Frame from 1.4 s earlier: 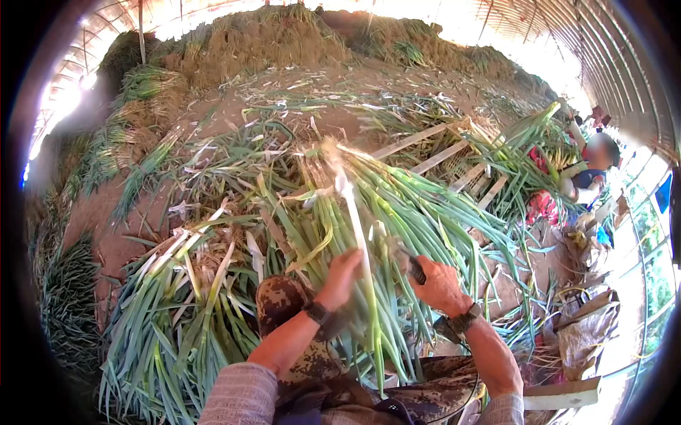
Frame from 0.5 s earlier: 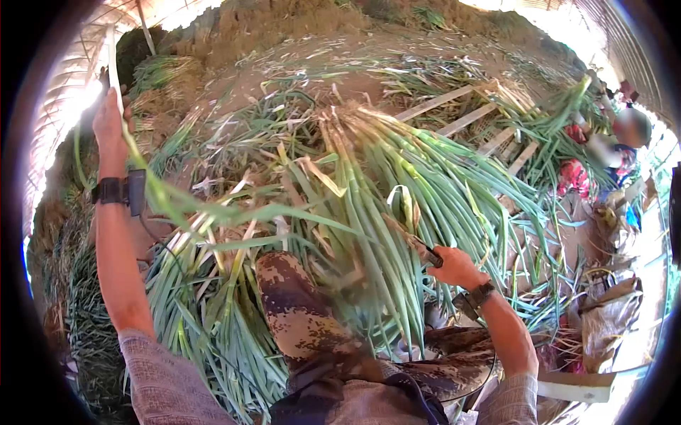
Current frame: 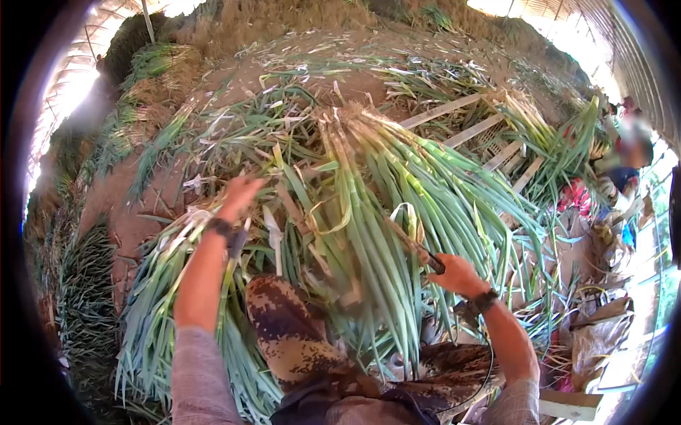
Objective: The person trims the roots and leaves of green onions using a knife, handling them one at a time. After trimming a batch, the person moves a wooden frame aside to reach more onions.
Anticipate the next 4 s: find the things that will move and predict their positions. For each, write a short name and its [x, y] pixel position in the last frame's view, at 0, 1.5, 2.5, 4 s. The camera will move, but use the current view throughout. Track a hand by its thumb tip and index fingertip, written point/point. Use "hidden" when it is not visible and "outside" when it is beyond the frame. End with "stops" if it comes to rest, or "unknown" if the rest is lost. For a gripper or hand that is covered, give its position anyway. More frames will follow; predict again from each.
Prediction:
knife: [415, 245] [463, 323] [408, 295] [433, 342]
bunch of green onions: [367, 223] [412, 316] [397, 306] [390, 323]
left hand: [262, 176]/[257, 185] [405, 300]/[404, 297] [370, 276]/[368, 269] [344, 267]/[362, 268]
right hand: [429, 275]/[438, 266] [480, 348]/[485, 331] [422, 310]/[427, 298] [447, 358]/[449, 341]

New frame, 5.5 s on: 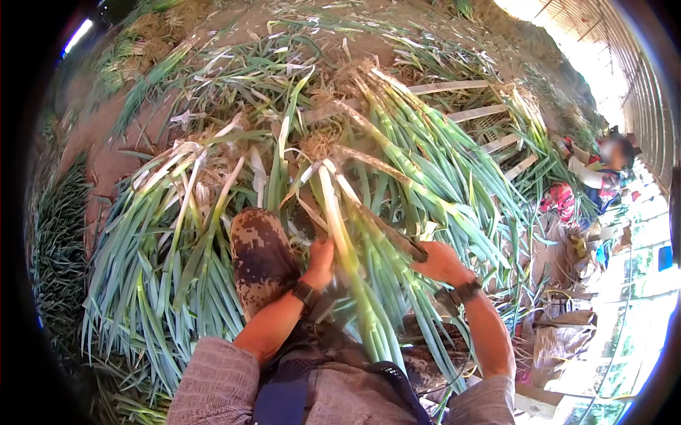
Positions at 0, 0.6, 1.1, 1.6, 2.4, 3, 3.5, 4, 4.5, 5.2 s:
knife: [394, 236] [424, 277] [403, 244] [379, 194] [417, 271] [378, 222] [384, 137] [404, 270] [377, 220] [395, 237]
bunch of green onions: [364, 271] [375, 273] [377, 273] [372, 256] [362, 279] [357, 273] [361, 285] [355, 275] [356, 265] [360, 251]
left hand: [336, 231]/[343, 233] [364, 227]/[368, 223] [371, 232]/[375, 225] [372, 231]/[375, 225] [338, 222]/[355, 228] [347, 234]/[351, 238] [358, 258]/[360, 262] [337, 220]/[342, 218] [342, 204]/[349, 206] [351, 180]/[351, 182]
right hand: [414, 261]/[414, 250] [440, 296]/[445, 284] [424, 267]/[426, 258] [384, 215]/[390, 203] [428, 300]/[429, 289] [388, 240]/[394, 229] [373, 151]/[382, 155] [419, 298]/[424, 286] [384, 235]/[392, 230] [408, 264]/[409, 243]

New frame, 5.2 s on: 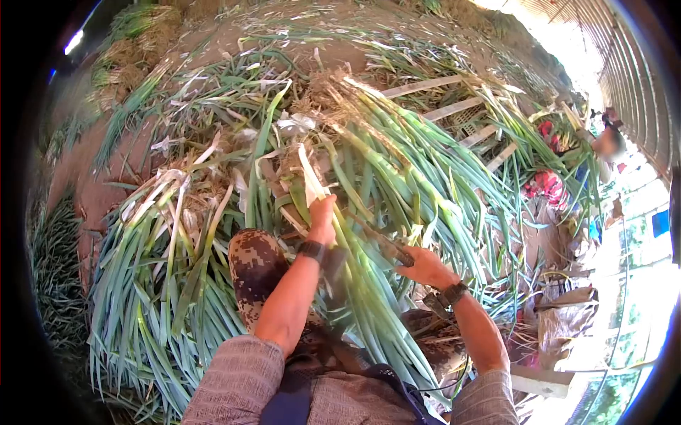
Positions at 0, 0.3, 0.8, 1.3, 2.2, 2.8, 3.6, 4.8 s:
knife: [383, 243] [387, 235] [378, 229] [379, 212] [375, 215] [385, 213] [398, 237] [410, 243]
left hand: [334, 192]/[334, 193] [336, 190]/[340, 190] [349, 200]/[350, 200] [356, 209]/[354, 207] [354, 215]/[353, 215] [355, 210]/[364, 211] [347, 208]/[353, 212] [343, 197]/[352, 203]
right hand: [399, 268]/[398, 248] [397, 260]/[401, 247] [388, 241]/[390, 226] [392, 229]/[394, 217] [390, 228]/[391, 217] [399, 228]/[400, 215] [415, 257]/[414, 242] [430, 266]/[428, 250]

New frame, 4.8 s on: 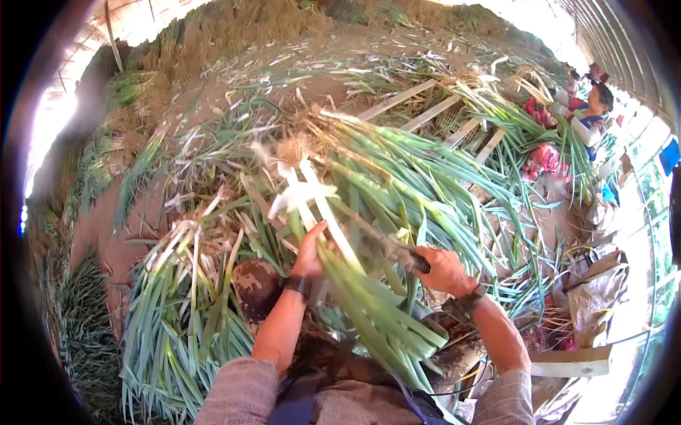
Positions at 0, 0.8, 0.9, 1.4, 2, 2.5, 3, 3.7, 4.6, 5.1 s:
knife: [394, 248] [427, 294] [421, 280] [400, 266] [423, 254] [432, 235] [442, 230] [430, 259] [431, 253] [410, 237]
bunch of green onions: [343, 271] [232, 189] [163, 158] [131, 240] hidden hidden hidden hidden hidden hidden
bunch of green onions: [394, 197] [394, 197] [394, 197] [394, 197] [394, 197] [394, 197] [400, 198] [380, 239] stops
handful of onion leaf scraps: hidden hidden hidden hidden [372, 282] [231, 52] hidden hidden hidden hidden
left hand: [324, 218]/[335, 222] [182, 148]/[177, 130] [102, 114]/[97, 104] [136, 225]/[128, 219] [356, 294]/[360, 277] [229, 103]/[225, 86] [399, 183]/[394, 178] [355, 213]/[357, 213] [369, 208]/[364, 205] [370, 223]/[370, 223]
right hand: [417, 266]/[413, 251] [442, 309]/[436, 290] [444, 301]/[441, 283] [430, 286]/[430, 274] [440, 279]/[439, 263] [448, 263]/[449, 248] [450, 255]/[453, 243] [442, 272]/[443, 262] [444, 268]/[443, 257] [428, 256]/[428, 245]

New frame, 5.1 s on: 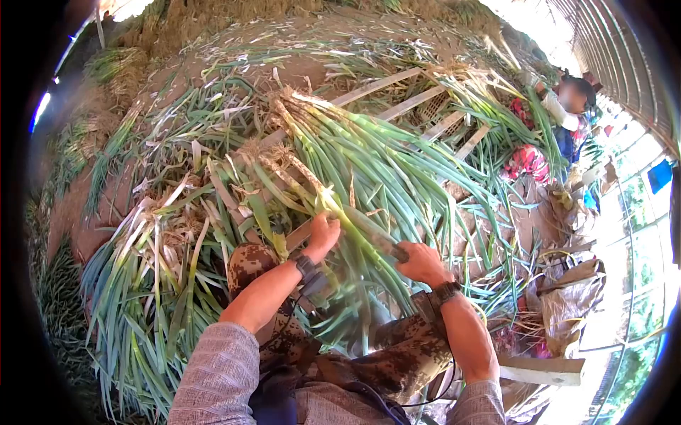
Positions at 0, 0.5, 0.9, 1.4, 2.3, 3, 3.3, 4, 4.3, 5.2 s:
knife: [378, 238] [389, 241] [394, 242] [387, 231] [376, 218] [382, 213] [362, 220] [373, 219] [361, 217] [350, 213]
bunch of green onions: [351, 232] [349, 211] [348, 205] [343, 210] [343, 205] [350, 214] [348, 227] [339, 240] [329, 238] [322, 237]
left hand: [336, 218]/[337, 218] [341, 196]/[344, 194] [332, 174]/[338, 171] [319, 172]/[327, 171] [318, 158]/[326, 161] [331, 177]/[340, 177] [337, 187]/[342, 194] [324, 214]/[333, 211] [317, 214]/[326, 213] [303, 196]/[309, 202]
right hand: [397, 261]/[398, 248] [396, 261]/[399, 248] [403, 261]/[404, 246] [400, 251]/[398, 237] [381, 234]/[383, 214] [385, 226]/[389, 210] [378, 234]/[379, 214] [385, 234]/[384, 214] [377, 230]/[377, 210] [375, 229]/[370, 216]

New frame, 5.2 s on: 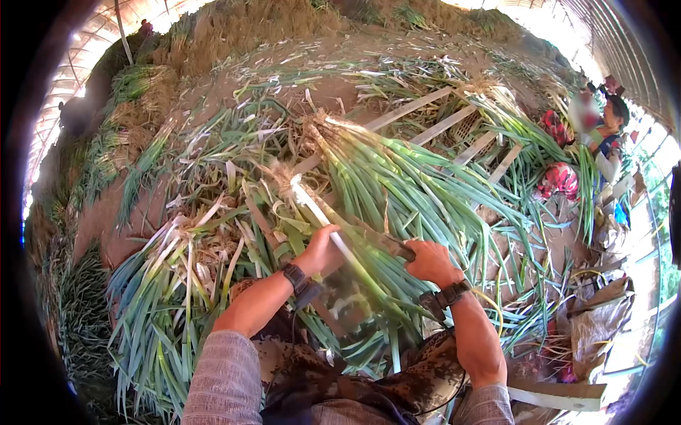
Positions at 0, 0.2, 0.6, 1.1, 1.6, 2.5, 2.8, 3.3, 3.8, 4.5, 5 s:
knife: [385, 242] [383, 251] [380, 247] [384, 239] [406, 244] [405, 235] [399, 234] [403, 236] [413, 235] [405, 255] [400, 277]
bunch of green onions: [356, 263] [354, 269] [354, 262] [358, 257] [373, 245] [369, 241] [371, 246] [371, 249] [377, 258] [350, 247] [126, 158]
left hand: [339, 224]/[344, 230] [328, 219]/[329, 225] [334, 218]/[334, 220] [333, 208]/[336, 209] [351, 196]/[359, 197] [349, 187]/[355, 188] [358, 201]/[364, 200] [355, 198]/[356, 195] [353, 202]/[365, 202] [302, 172]/[320, 179] unknown
right hand: [409, 258]/[404, 246] [410, 267]/[407, 258] [400, 264]/[401, 256] [407, 258]/[404, 246] [415, 253]/[415, 238] [408, 246]/[412, 231] [407, 247]/[410, 229] [408, 247]/[410, 230] [421, 248]/[425, 238] [418, 275]/[419, 259] [423, 297]/[423, 284]

